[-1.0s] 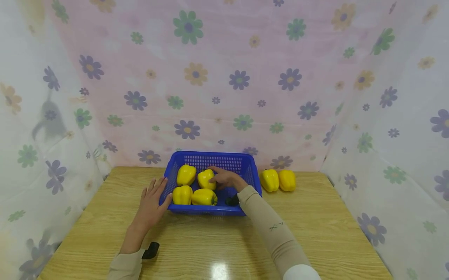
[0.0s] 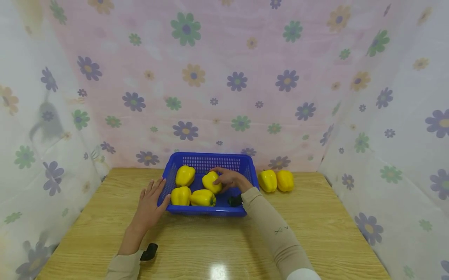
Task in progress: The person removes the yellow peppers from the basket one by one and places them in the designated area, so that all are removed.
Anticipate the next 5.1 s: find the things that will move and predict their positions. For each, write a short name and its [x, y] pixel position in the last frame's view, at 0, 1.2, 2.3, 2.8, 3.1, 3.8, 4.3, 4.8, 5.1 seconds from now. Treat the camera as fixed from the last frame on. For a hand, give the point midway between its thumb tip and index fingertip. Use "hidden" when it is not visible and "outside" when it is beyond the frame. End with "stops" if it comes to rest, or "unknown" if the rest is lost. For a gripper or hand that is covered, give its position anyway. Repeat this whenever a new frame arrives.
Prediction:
yellow bell pepper: [213, 182] [215, 185] [217, 179] [218, 180] [222, 184] [236, 195] [256, 201] [271, 206] [278, 209]
right hand: [215, 179] [218, 180] [220, 174] [223, 173] [228, 177] [245, 187] [267, 194] [282, 200] [289, 202]

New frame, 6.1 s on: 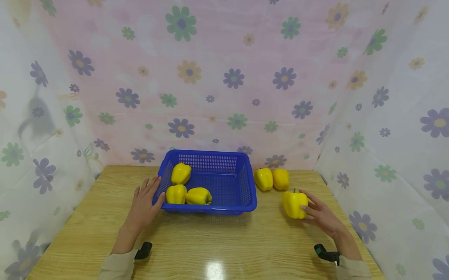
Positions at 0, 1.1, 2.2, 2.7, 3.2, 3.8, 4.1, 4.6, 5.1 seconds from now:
yellow bell pepper: [295, 205] [302, 191] [300, 181] stops
right hand: [305, 200] [311, 185] [307, 175] [307, 175] [306, 176] [306, 175] [307, 175] [316, 173] [303, 178]

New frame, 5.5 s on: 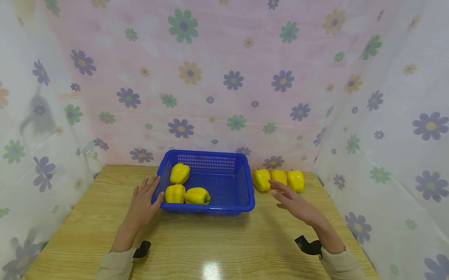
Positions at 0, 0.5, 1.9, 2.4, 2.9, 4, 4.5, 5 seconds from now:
yellow bell pepper: [197, 196] [197, 196] [197, 196] [196, 196] [194, 196] [206, 193] stops
right hand: [276, 187] [246, 192] [209, 197] [204, 192] [200, 193] [211, 184] [209, 185] [208, 187]

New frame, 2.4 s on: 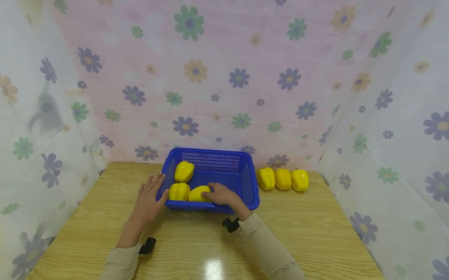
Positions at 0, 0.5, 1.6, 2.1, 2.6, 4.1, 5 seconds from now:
yellow bell pepper: [200, 194] [199, 194] [211, 191] [211, 191] [210, 192] [211, 190] [209, 188]
right hand: [208, 190] [205, 191] [215, 183] [213, 183] [212, 185] [215, 183] [212, 179]

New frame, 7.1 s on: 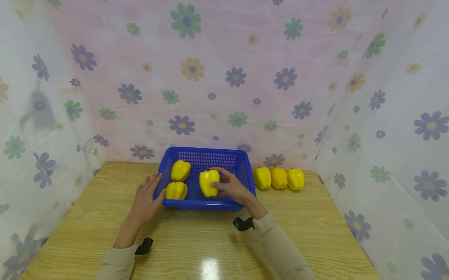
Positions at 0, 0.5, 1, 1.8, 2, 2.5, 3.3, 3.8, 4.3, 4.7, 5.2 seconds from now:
yellow bell pepper: [210, 184] [219, 185] [227, 196] [257, 209] [262, 212] [270, 212] [272, 211] [273, 208] [271, 203] stops
right hand: [214, 177] [224, 176] [235, 187] [266, 201] [272, 203] [280, 204] [280, 204] [280, 201] [278, 196] stops

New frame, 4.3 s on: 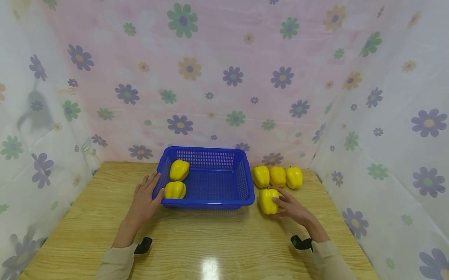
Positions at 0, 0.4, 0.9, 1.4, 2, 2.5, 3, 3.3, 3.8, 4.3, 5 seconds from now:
right hand: [276, 194] [275, 193] [274, 192] [272, 192] [273, 192] [273, 192] [274, 192] [279, 192] [278, 195] [257, 192] [212, 190]

